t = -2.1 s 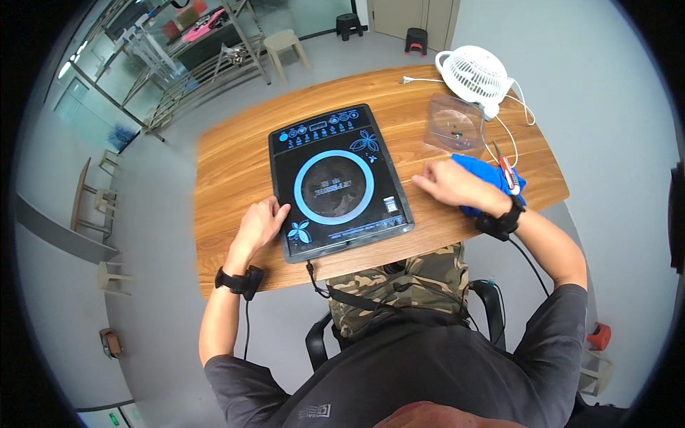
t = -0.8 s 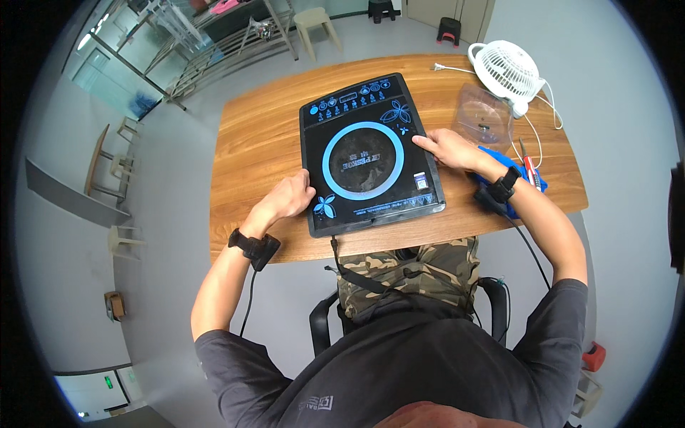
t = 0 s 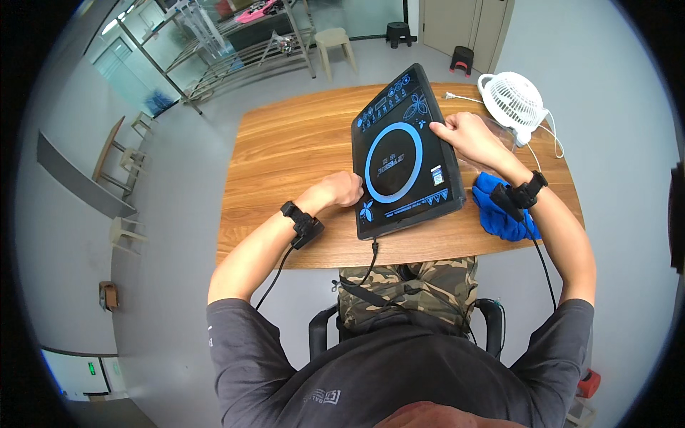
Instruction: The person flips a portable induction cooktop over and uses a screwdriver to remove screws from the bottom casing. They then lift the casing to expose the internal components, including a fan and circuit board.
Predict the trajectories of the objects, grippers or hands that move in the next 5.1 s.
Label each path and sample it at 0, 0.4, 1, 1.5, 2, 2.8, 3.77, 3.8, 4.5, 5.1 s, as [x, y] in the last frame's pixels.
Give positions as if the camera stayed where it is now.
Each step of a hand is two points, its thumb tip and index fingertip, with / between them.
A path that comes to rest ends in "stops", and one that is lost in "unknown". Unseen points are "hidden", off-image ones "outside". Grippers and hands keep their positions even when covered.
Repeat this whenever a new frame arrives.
black induction cooktop: [398, 157] [390, 150] [335, 151] [315, 166] [325, 175] [333, 176] stops
left hand: [360, 189]/[353, 188] [391, 123]/[379, 148] [309, 138]/[299, 156] [260, 170]/[261, 180] [279, 175]/[273, 205] [288, 172]/[274, 208] [293, 174]/[277, 209] [294, 174]/[279, 209] [297, 176]/[285, 199] [294, 175]/[283, 200]
right hand: [432, 125]/[458, 141] [391, 108]/[418, 116] [315, 101]/[343, 111] [369, 156]/[395, 173] [362, 166]/[386, 186] [373, 163]/[397, 190] [371, 163]/[394, 174] [373, 162]/[395, 170] [376, 160]/[398, 180] [376, 160]/[396, 177]

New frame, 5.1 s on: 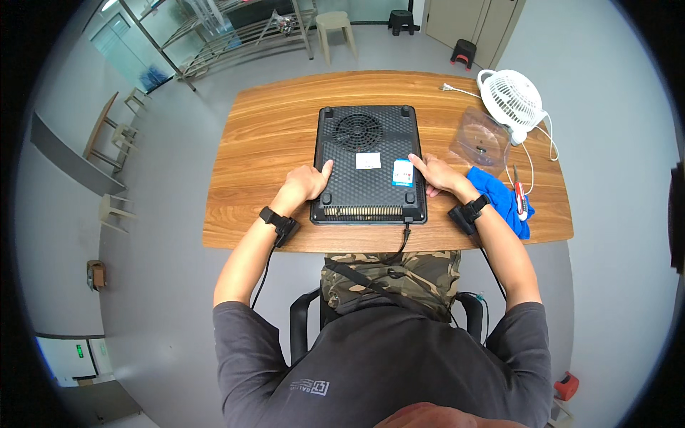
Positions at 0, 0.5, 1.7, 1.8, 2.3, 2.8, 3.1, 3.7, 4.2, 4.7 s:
red and white screwdriver: [520, 198] [520, 198] [520, 198] [520, 198] [515, 187] [519, 185] [514, 168] [451, 189] [442, 192] [435, 190]
right hand: [409, 154]/[420, 170] [410, 154]/[419, 171] [449, 160]/[462, 164] [489, 166]/[501, 170] [521, 194]/[529, 196] [526, 196]/[532, 197] [535, 186]/[537, 181] [462, 206]/[462, 198] [454, 211]/[461, 200] [438, 208]/[452, 198]

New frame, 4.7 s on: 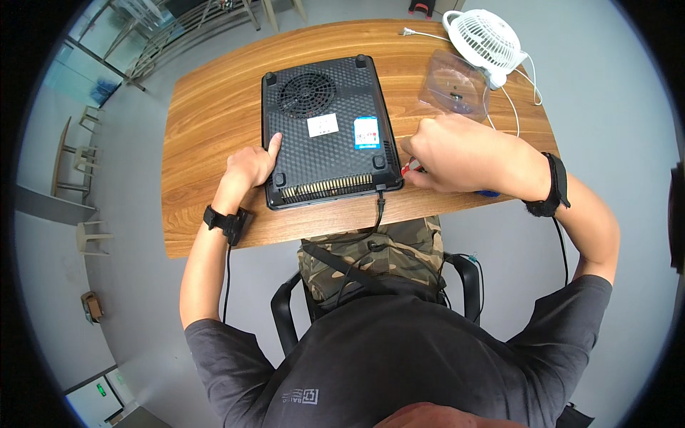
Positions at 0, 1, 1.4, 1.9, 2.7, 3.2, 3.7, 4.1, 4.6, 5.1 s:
red and white screwdriver: [410, 168] [400, 175] [411, 166] [421, 159] [438, 155] [471, 147] [456, 150] [456, 150] [458, 152] [461, 156]
left hand: [279, 135]/[261, 164] [386, 167]/[373, 156] [414, 175]/[405, 159] [408, 178]/[396, 162] [409, 177]/[405, 163] [415, 176]/[400, 159] [414, 170]/[408, 156] [419, 172]/[410, 158] [415, 168]/[406, 160] [413, 166]/[405, 150]
right hand: [415, 173]/[431, 158] [405, 170]/[414, 159] [392, 152]/[398, 134] [387, 166]/[399, 144] [398, 157]/[397, 137] [401, 147]/[424, 132] [402, 155]/[408, 134] [387, 151]/[412, 135] [401, 137]/[411, 123] [397, 144]/[403, 129]

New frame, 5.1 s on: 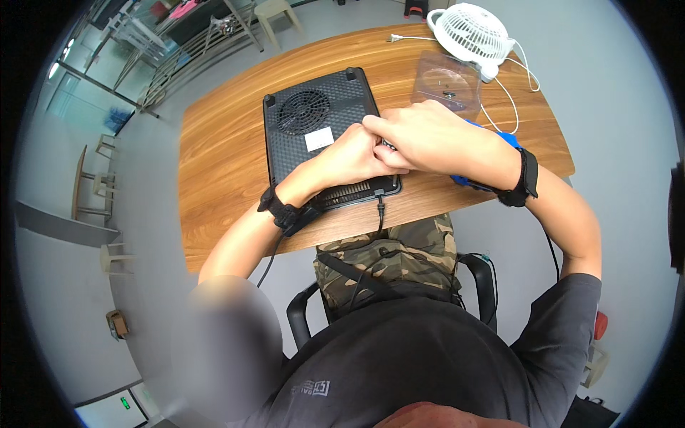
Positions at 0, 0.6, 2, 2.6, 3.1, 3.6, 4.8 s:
left hand: [404, 167]/[396, 153] [407, 172]/[400, 151] [396, 167]/[379, 154] [402, 178]/[392, 160] [407, 176]/[396, 160] [406, 175]/[388, 158] [410, 171]/[399, 146]
right hand: [381, 148]/[387, 133] [374, 140]/[398, 127] [388, 148]/[392, 127] [391, 159]/[398, 135] [388, 159]/[394, 129] [386, 155]/[393, 131] [393, 162]/[389, 135]

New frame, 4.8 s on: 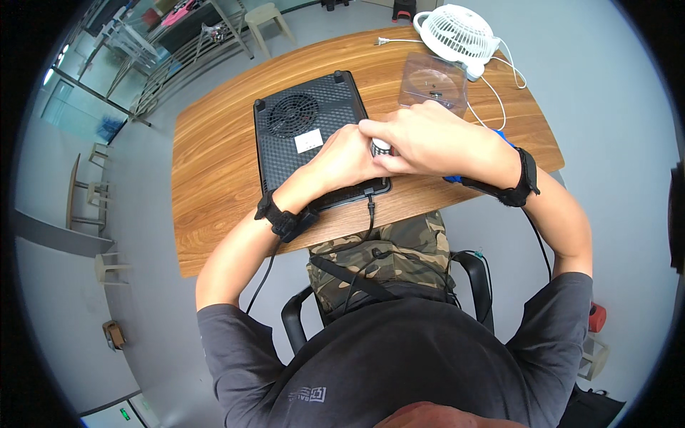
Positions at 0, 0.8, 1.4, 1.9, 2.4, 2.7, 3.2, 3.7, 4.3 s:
red and white screwdriver: [381, 149] [388, 148] [388, 150] [390, 149] [395, 149] [401, 140] [438, 114] [460, 116] [381, 120]
small dark screw: hidden hidden hidden hidden hidden [383, 174] hidden hidden [396, 161]
left hand: [397, 169]/[386, 145] [395, 174]/[380, 153] [394, 177]/[383, 153] [389, 182]/[378, 161] [384, 179]/[382, 160] [379, 182]/[383, 166] [392, 155]/[392, 149] [405, 161]/[407, 156] [346, 149]/[348, 130]
right hand: [381, 160]/[376, 134] [394, 161]/[383, 130] [388, 165]/[384, 140] [390, 162]/[389, 135] [389, 153]/[403, 132] [393, 139]/[404, 116] [431, 110]/[447, 93] [457, 110]/[466, 88] [367, 107]/[390, 83]

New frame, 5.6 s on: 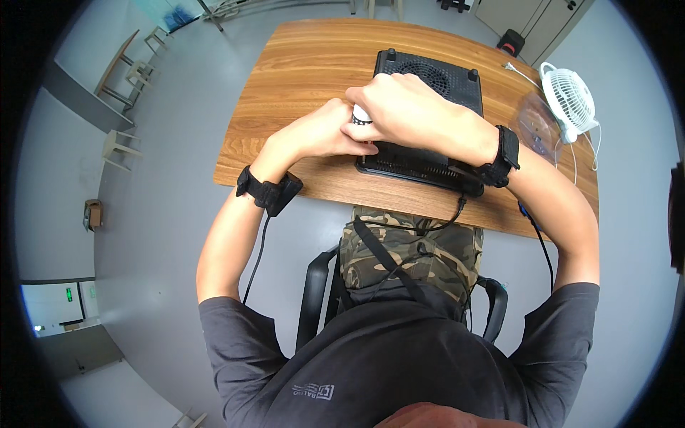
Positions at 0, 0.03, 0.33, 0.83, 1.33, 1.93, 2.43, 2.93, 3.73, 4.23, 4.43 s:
right hand: [358, 125]/[370, 110] [358, 125]/[369, 110] [356, 130]/[368, 113] [353, 126]/[379, 114] [352, 124]/[375, 106] [348, 121]/[364, 106] [360, 128]/[363, 108] [356, 132]/[355, 113] [361, 129]/[373, 115] [364, 127]/[373, 115] [363, 135]/[356, 120]

